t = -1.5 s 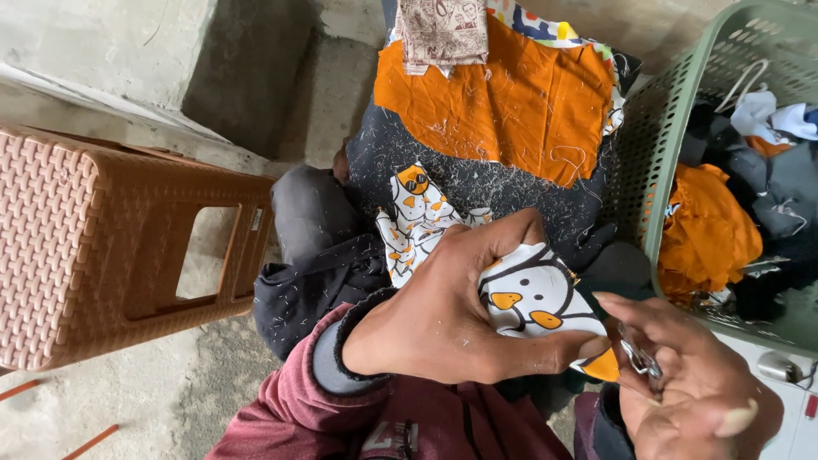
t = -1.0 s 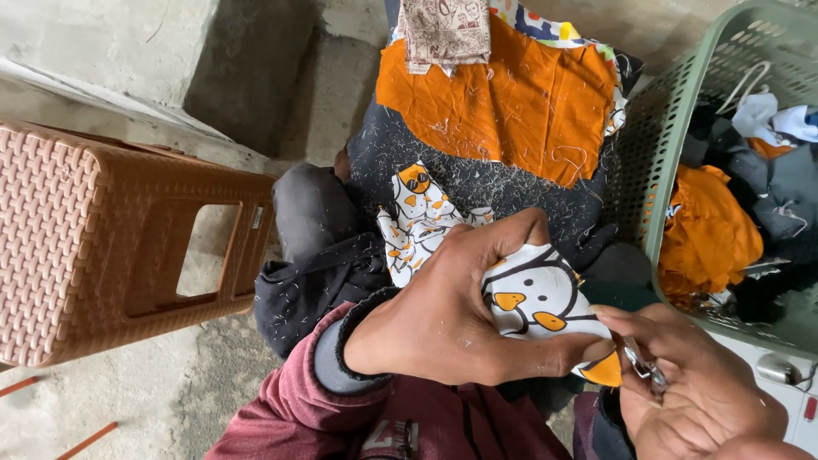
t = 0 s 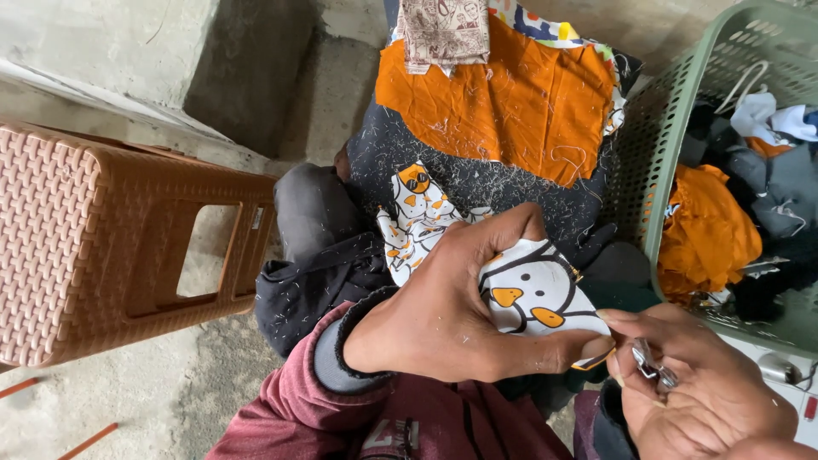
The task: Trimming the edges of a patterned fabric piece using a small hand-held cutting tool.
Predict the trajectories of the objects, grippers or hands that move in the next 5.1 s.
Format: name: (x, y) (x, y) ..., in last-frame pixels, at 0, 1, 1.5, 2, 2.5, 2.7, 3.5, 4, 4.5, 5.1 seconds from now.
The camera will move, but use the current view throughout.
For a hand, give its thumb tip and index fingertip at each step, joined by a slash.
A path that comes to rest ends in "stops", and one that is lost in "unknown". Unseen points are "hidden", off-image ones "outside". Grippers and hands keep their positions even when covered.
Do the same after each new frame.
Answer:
white duck-print fabric piece: (537, 294) (534, 289) (520, 279) (515, 293) (521, 287) (524, 284) (526, 278) (527, 288) stops
small metal thread snips: (651, 365) (627, 334) (666, 341) (656, 377) (661, 385) (665, 385) (666, 375) (629, 346) (614, 335) (614, 339)
left hand: (597, 347)/(526, 290) (598, 340)/(515, 283) (590, 323)/(502, 267) (569, 359)/(510, 283) (581, 359)/(526, 276) (584, 351)/(521, 273) (586, 343)/(528, 267) (585, 348)/(527, 282) stops
right hand: (798, 427)/(629, 313) (654, 340)/(621, 293) (595, 332)/(618, 310) (588, 347)/(602, 311) (599, 354)/(610, 317) (602, 354)/(610, 322) (599, 352)/(614, 324) (667, 342)/(619, 358) (637, 326)/(610, 301) (633, 314)/(638, 398)

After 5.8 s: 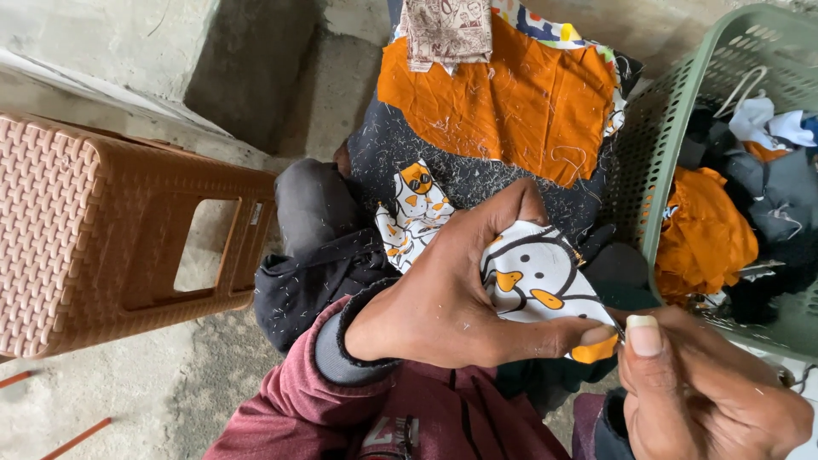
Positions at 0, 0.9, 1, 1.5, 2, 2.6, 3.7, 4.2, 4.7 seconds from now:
white duck-print fabric piece: (537, 276) (544, 283) (545, 283) (547, 284) (547, 284) (547, 283) (547, 287) (545, 285) (554, 284)
left hand: (590, 336)/(533, 268) (593, 345)/(537, 267) (596, 346)/(540, 272) (599, 344)/(538, 272) (602, 349)/(541, 270) (599, 345)/(543, 268) (599, 344)/(542, 273) (591, 343)/(537, 267) (601, 347)/(549, 262)
right hand: (629, 319)/(626, 384) (641, 321)/(626, 377) (639, 323)/(617, 359) (642, 312)/(630, 386) (638, 312)/(622, 375) (636, 304)/(618, 382) (640, 320)/(623, 277) (628, 312)/(593, 326) (637, 306)/(633, 389)

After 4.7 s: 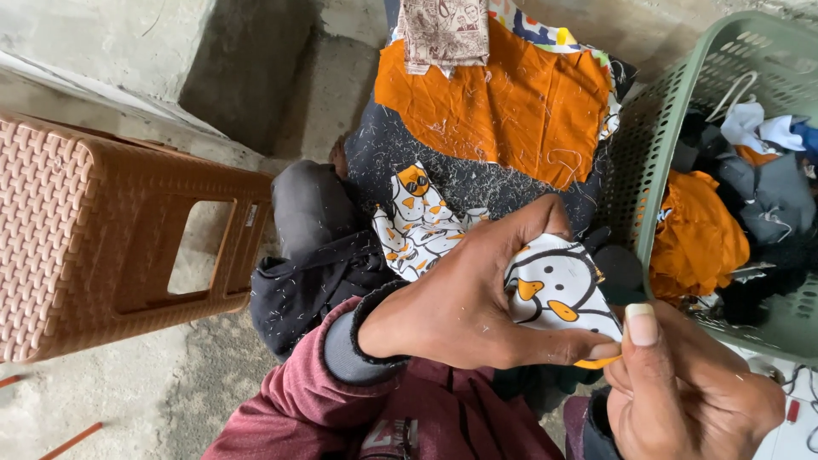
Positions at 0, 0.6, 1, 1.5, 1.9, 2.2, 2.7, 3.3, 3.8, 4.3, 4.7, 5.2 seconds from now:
white duck-print fabric piece: (556, 287) (556, 286) (555, 286) (557, 290) (559, 290) (560, 290) (562, 294) (551, 294) (534, 292) (536, 287) (526, 273) (524, 277)
small metal thread snips: hidden hidden hidden hidden hidden hidden hidden (634, 327) (649, 334) (665, 326) (652, 335) (648, 341)
left hand: (602, 350)/(551, 266) (603, 348)/(550, 261) (601, 347)/(555, 262) (596, 350)/(560, 272) (597, 351)/(559, 273) (599, 354)/(557, 272) (599, 356)/(562, 276) (598, 350)/(553, 277) (571, 331)/(510, 276) (518, 237)/(498, 270) (566, 317)/(512, 249) (575, 317)/(511, 256)
right hand: (636, 309)/(633, 391) (634, 304)/(620, 383) (631, 300)/(610, 360) (634, 302)/(610, 366) (634, 303)/(614, 355) (636, 301)/(605, 295) (633, 301)/(607, 381) (654, 336)/(620, 326) (605, 308)/(610, 306) (615, 297)/(629, 307) (608, 305)/(623, 310) (614, 320)/(617, 316)

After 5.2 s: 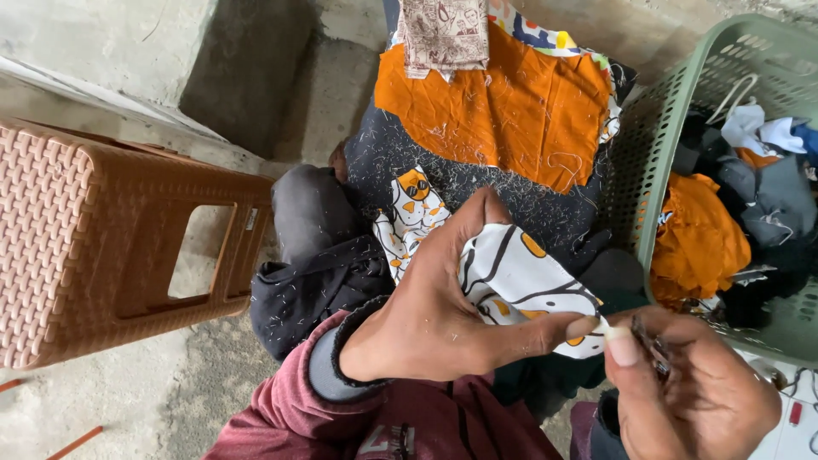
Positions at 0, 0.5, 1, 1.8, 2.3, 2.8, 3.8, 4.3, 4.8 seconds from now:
white duck-print fabric piece: (524, 284) (527, 295) (527, 293) (530, 296) (530, 295) (530, 295) (532, 296) stops
small metal thread snips: (649, 348) (614, 343) (613, 342) (613, 344) (616, 344) (612, 343) stops
left hand: (575, 327)/(510, 265) (573, 343)/(512, 278) (575, 342)/(522, 279) (581, 345)/(532, 283) (581, 347)/(523, 278) (581, 345)/(524, 280) (584, 349)/(528, 281) (587, 355)/(532, 287) (587, 355)/(532, 287)
right hand: (615, 327)/(618, 322) (637, 344)/(607, 355) (633, 332)/(614, 358) (627, 332)/(626, 389) (638, 343)/(618, 371) (633, 334)/(619, 380) (632, 336)/(605, 363) (633, 334)/(606, 288) (626, 334)/(625, 373)

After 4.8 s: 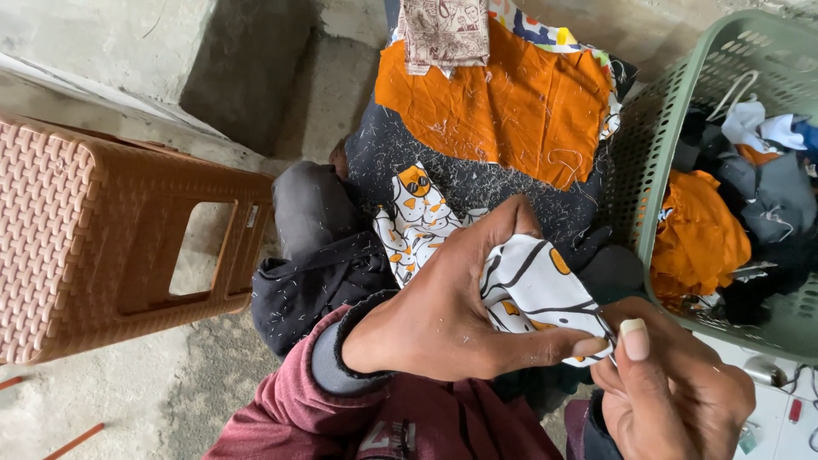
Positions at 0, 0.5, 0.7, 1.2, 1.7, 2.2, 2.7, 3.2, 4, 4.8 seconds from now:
white duck-print fabric piece: (534, 293) (536, 294) (536, 295) (539, 297) (542, 297) (538, 296) (534, 296) (536, 296) (526, 266) (519, 265)
small metal thread snips: (610, 336) (607, 334) hidden hidden hidden (620, 330) (642, 362) (648, 355) (650, 314) (626, 322)
left hand: (588, 344)/(534, 279) (585, 348)/(536, 280) (584, 351)/(537, 280) (590, 352)/(537, 281) (589, 353)/(540, 285) (586, 352)/(534, 284) (578, 347)/(531, 284) (577, 345)/(539, 282) (505, 211)/(468, 249) (572, 305)/(513, 247)
right hand: (627, 327)/(625, 367) (621, 316)/(613, 371) (622, 316)/(607, 361) (626, 317)/(605, 361) (613, 319)/(615, 387) (648, 349)/(604, 314) (582, 339)/(598, 327) (591, 322)/(586, 349) (608, 289)/(605, 296) (660, 317)/(627, 356)

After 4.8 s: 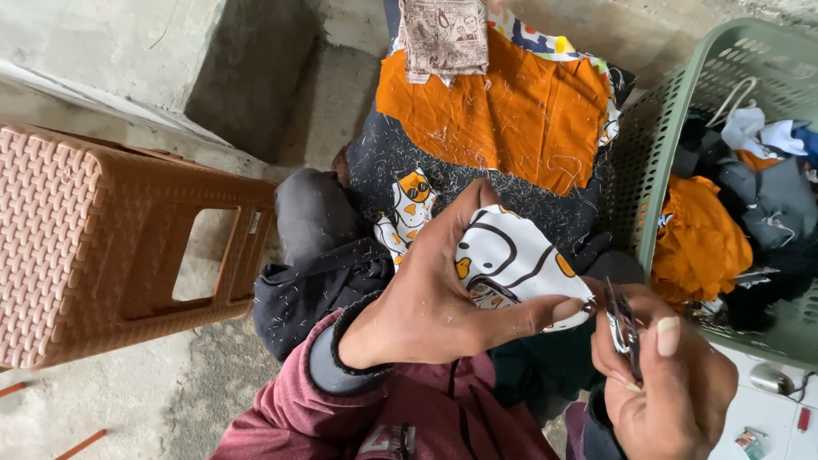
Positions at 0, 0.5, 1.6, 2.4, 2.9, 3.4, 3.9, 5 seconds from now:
small metal thread snips: (622, 326) (616, 316) (777, 277) (602, 333) stops
left hand: (566, 308)/(508, 251) (568, 315)/(506, 260) (556, 315)/(516, 263) (564, 320)/(512, 265) (570, 319)/(505, 262) (569, 320)/(507, 262) (568, 320)/(510, 262) (568, 324)/(518, 264)
right hand: (655, 320)/(624, 360) (611, 337)/(614, 313) (736, 257)/(724, 287) (626, 318)/(598, 347) (627, 317)/(600, 349) (627, 316)/(597, 345) (624, 316)/(596, 303) (623, 312)/(582, 334)

